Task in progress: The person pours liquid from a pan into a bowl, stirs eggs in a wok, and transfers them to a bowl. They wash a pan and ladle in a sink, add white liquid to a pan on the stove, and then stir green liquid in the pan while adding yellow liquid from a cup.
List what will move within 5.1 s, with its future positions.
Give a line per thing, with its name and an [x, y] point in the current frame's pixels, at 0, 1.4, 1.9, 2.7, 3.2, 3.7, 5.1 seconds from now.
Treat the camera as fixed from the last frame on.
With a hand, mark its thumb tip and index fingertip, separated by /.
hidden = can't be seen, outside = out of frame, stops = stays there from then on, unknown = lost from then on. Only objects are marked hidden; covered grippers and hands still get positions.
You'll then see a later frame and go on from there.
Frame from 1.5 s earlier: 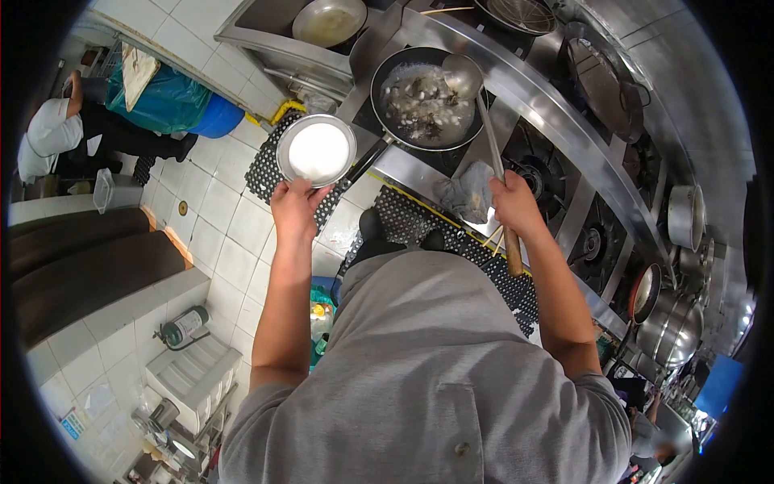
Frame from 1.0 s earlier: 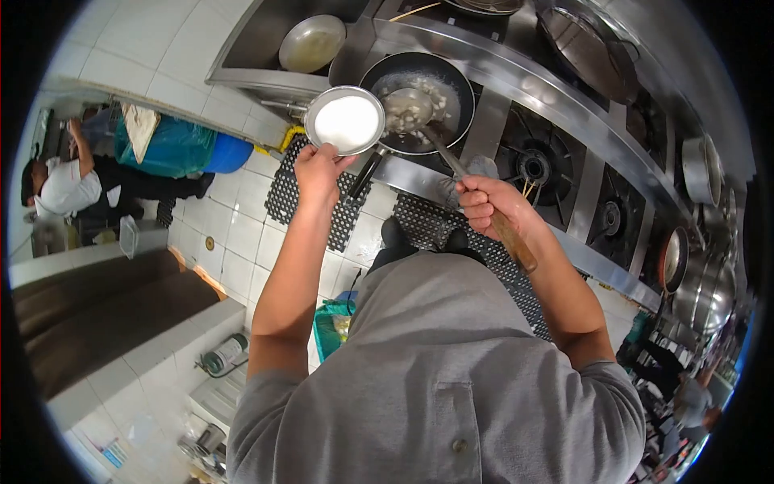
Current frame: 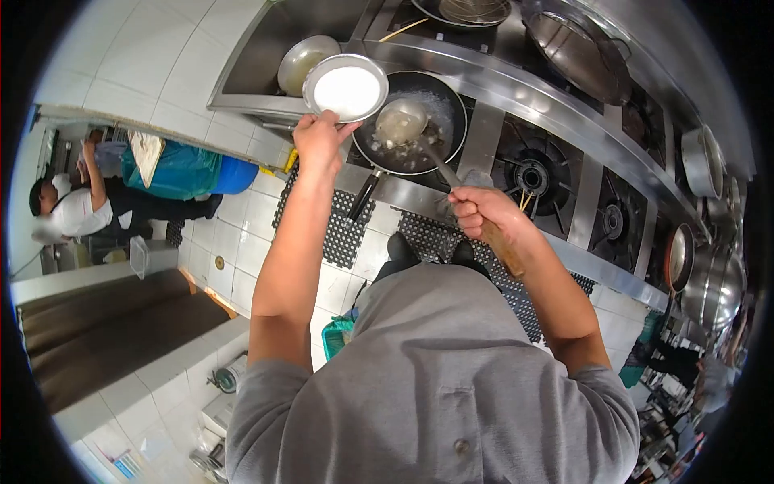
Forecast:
small metal bowl of white liquid: [346, 88] [369, 104] [344, 84] [355, 90] [339, 87] [340, 100] [337, 77]
long metal ladle with wooden handle: [446, 173] [466, 163] [452, 180] [473, 158] [440, 186] [466, 154] [442, 185]
left hand: [335, 113]/[334, 114] [359, 124]/[358, 124] [337, 106]/[335, 108] [347, 110]/[346, 110] [328, 111]/[328, 112] [332, 123]/[329, 125] [327, 101]/[328, 102]
right hand: [456, 192]/[456, 202] [467, 192]/[475, 204] [454, 204]/[458, 213] [476, 192]/[482, 201] [455, 202]/[452, 210] [470, 189]/[475, 198] [452, 203]/[454, 213]

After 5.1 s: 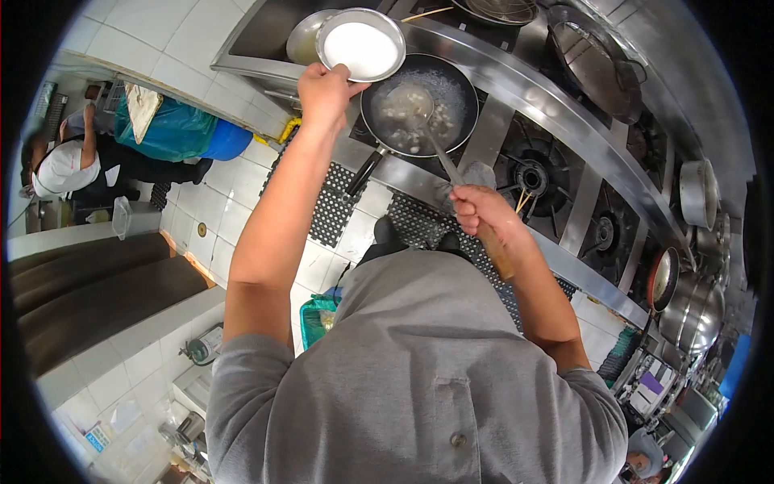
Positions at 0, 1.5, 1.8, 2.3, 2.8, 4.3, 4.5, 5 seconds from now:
small metal bowl of white liquid: [360, 45] [388, 75] [376, 64] [367, 61] [377, 67] [366, 73] [373, 75] [373, 63]
long metal ladle with wooden handle: [451, 169] [479, 147] [482, 146] [454, 167] [486, 150] [448, 166] [460, 162] [481, 148]
left hand: [346, 68]/[347, 69] [373, 97]/[371, 95] [364, 82]/[363, 82] [353, 83]/[353, 82] [365, 86]/[364, 87] [353, 93]/[353, 92] [361, 97]/[360, 93] [359, 85]/[359, 81]
right hand: [458, 189]/[459, 199] [481, 179]/[487, 190] [481, 181]/[488, 192] [466, 183]/[467, 193] [486, 182]/[494, 196] [455, 177]/[459, 186] [470, 183]/[474, 192] [483, 184]/[491, 195]

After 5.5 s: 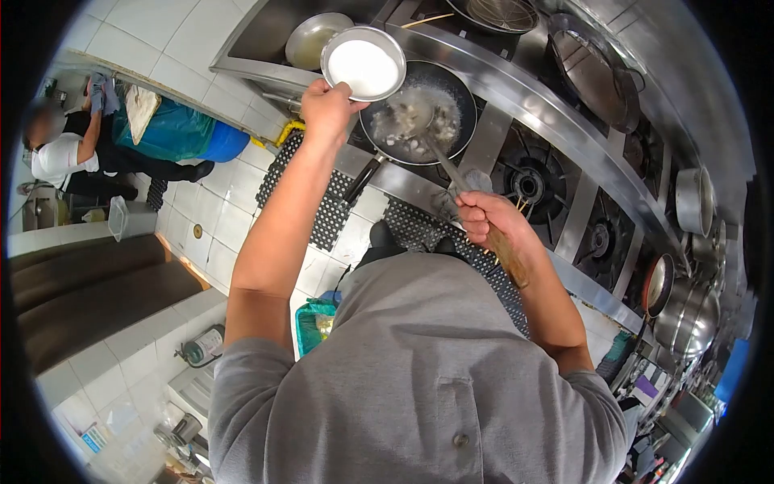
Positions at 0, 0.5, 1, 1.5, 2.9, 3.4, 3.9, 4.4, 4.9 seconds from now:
small metal bowl of white liquid: [363, 63] [366, 70] [369, 78] [391, 82] [365, 57] [356, 69] [337, 92] [287, 144] [268, 165]
long metal ladle with wooden handle: [457, 179] [482, 157] [457, 188] [480, 162] [458, 175] [476, 158] [460, 160] [445, 170] [469, 174]
left hand: [349, 86]/[348, 85] [352, 92]/[351, 89] [355, 101]/[355, 96] [374, 103]/[374, 99] [352, 79]/[351, 77] [344, 92]/[344, 90] [327, 119]/[327, 114] [283, 174]/[283, 168] [269, 188]/[267, 191]
right hand: [466, 196]/[468, 204] [482, 193]/[489, 204] [468, 203]/[468, 213] [478, 195]/[482, 207] [460, 200]/[462, 212] [477, 190]/[482, 200] [458, 190]/[462, 199] [457, 194]/[457, 203] [469, 210]/[479, 221]

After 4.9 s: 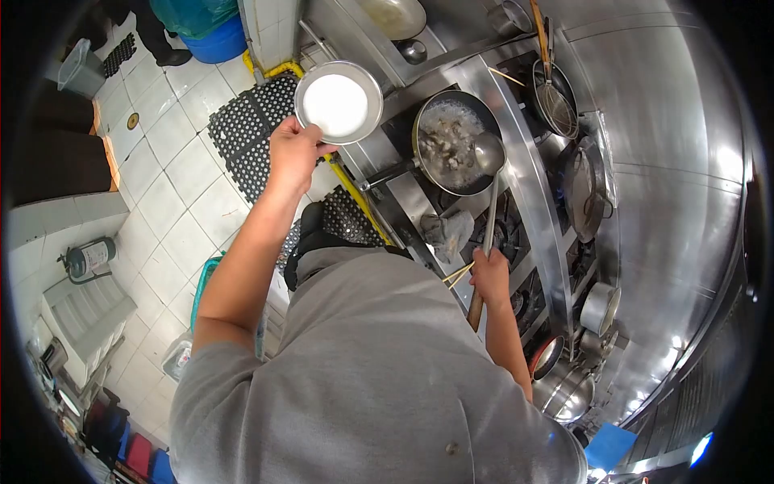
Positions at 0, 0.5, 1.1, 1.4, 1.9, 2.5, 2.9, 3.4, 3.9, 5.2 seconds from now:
small metal bowl of white liquid: [339, 103] [422, 101] [472, 108] [477, 82] [477, 103] [476, 102] [489, 106] [489, 79] [443, 83] [461, 181]
long metal ladle with wooden handle: [491, 221] [471, 219] [492, 210] [485, 214] [511, 213] [488, 220] [508, 209] [480, 209] [510, 211] [474, 213]
left hand: [320, 127]/[316, 129] [394, 116]/[395, 116] [451, 115]/[452, 112] [457, 94]/[455, 87] [457, 111]/[457, 108] [457, 111]/[455, 106] [468, 113]/[469, 110] [468, 91]/[467, 86] [419, 100]/[418, 95] [431, 194]/[436, 183]
right hand: [477, 249]/[479, 261] [479, 243]/[474, 251] [481, 234]/[483, 245] [489, 230]/[487, 240] [503, 241]/[502, 251] [494, 238]/[491, 245] [500, 236]/[497, 246] [484, 229]/[482, 237] [504, 240]/[505, 251] [466, 245]/[472, 244]

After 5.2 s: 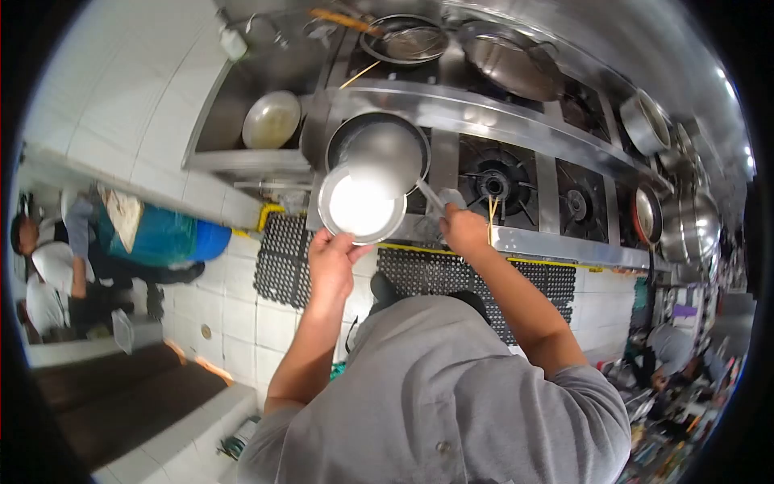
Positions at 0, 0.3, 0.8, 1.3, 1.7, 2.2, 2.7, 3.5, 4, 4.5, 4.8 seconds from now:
small metal bowl of white liquid: [362, 203] [521, 218] [636, 360] [615, 425] [620, 437] hidden hidden hidden hidden hidden hidden
long metal ladle with wooden handle: [429, 194] hidden hidden hidden hidden [623, 375] [465, 202] [434, 192] [405, 190] [429, 193] [451, 173]
green plastic container: hidden hidden [602, 481] [598, 477] outside [601, 471] [509, 367] [263, 210] [276, 179] [320, 157] [352, 144]
left hand: [349, 235]/[348, 223] [502, 243]/[501, 225] [631, 354]/[632, 352] [616, 416]/[616, 416] [616, 432]/[619, 430] [600, 453]/[589, 472] [490, 366]/[469, 397] [297, 237]/[270, 246] [300, 210]/[272, 216] [331, 189]/[302, 190] [352, 178]/[325, 167]
right hand: [444, 222]/[451, 215] [492, 241]/[491, 228] [607, 410]/[607, 411] [583, 473]/[578, 480] [595, 477]/[591, 482] [584, 447]/[568, 464] [458, 226]/[451, 198] [469, 240]/[462, 218] [441, 229]/[432, 231] [466, 249]/[466, 228] [481, 234]/[469, 223]

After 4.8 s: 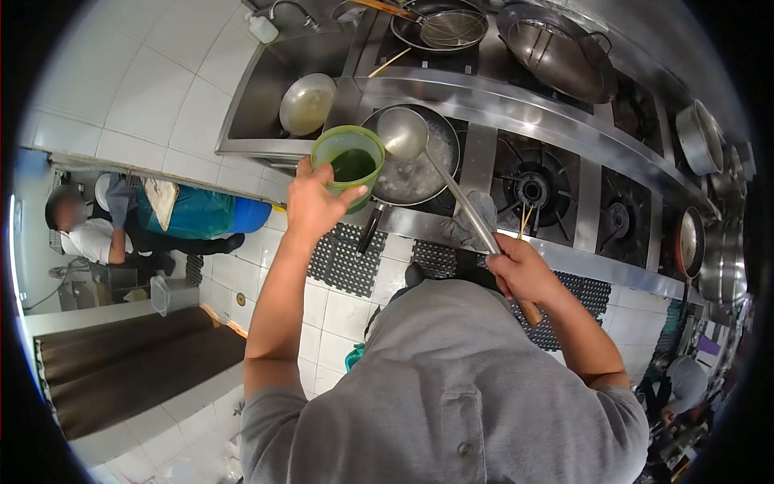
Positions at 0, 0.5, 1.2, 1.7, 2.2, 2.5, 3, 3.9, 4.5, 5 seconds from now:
long metal ladle with wooden handle: [460, 198] [492, 196] [501, 196] [499, 196] [481, 199] [467, 214] [466, 229] [488, 209] [492, 241] [477, 239]
green plastic container: [348, 165] [381, 157] [393, 156] [391, 157] [378, 161] [367, 169] [375, 176] [379, 288] outside outside
left hand: [360, 190]/[333, 176] [378, 188]/[355, 163] [384, 186]/[365, 164] [381, 187]/[363, 164] [375, 190]/[354, 167] [372, 196]/[355, 171] [373, 196]/[359, 170] [398, 291]/[371, 307] outside outside
right hand: [492, 262]/[483, 246] [509, 253]/[493, 249] [504, 245]/[489, 242] [504, 242]/[488, 240] [501, 234]/[485, 234] [490, 247]/[476, 246] [475, 260]/[462, 260] [502, 231]/[497, 223] [494, 195]/[507, 196] [457, 205]/[466, 204]

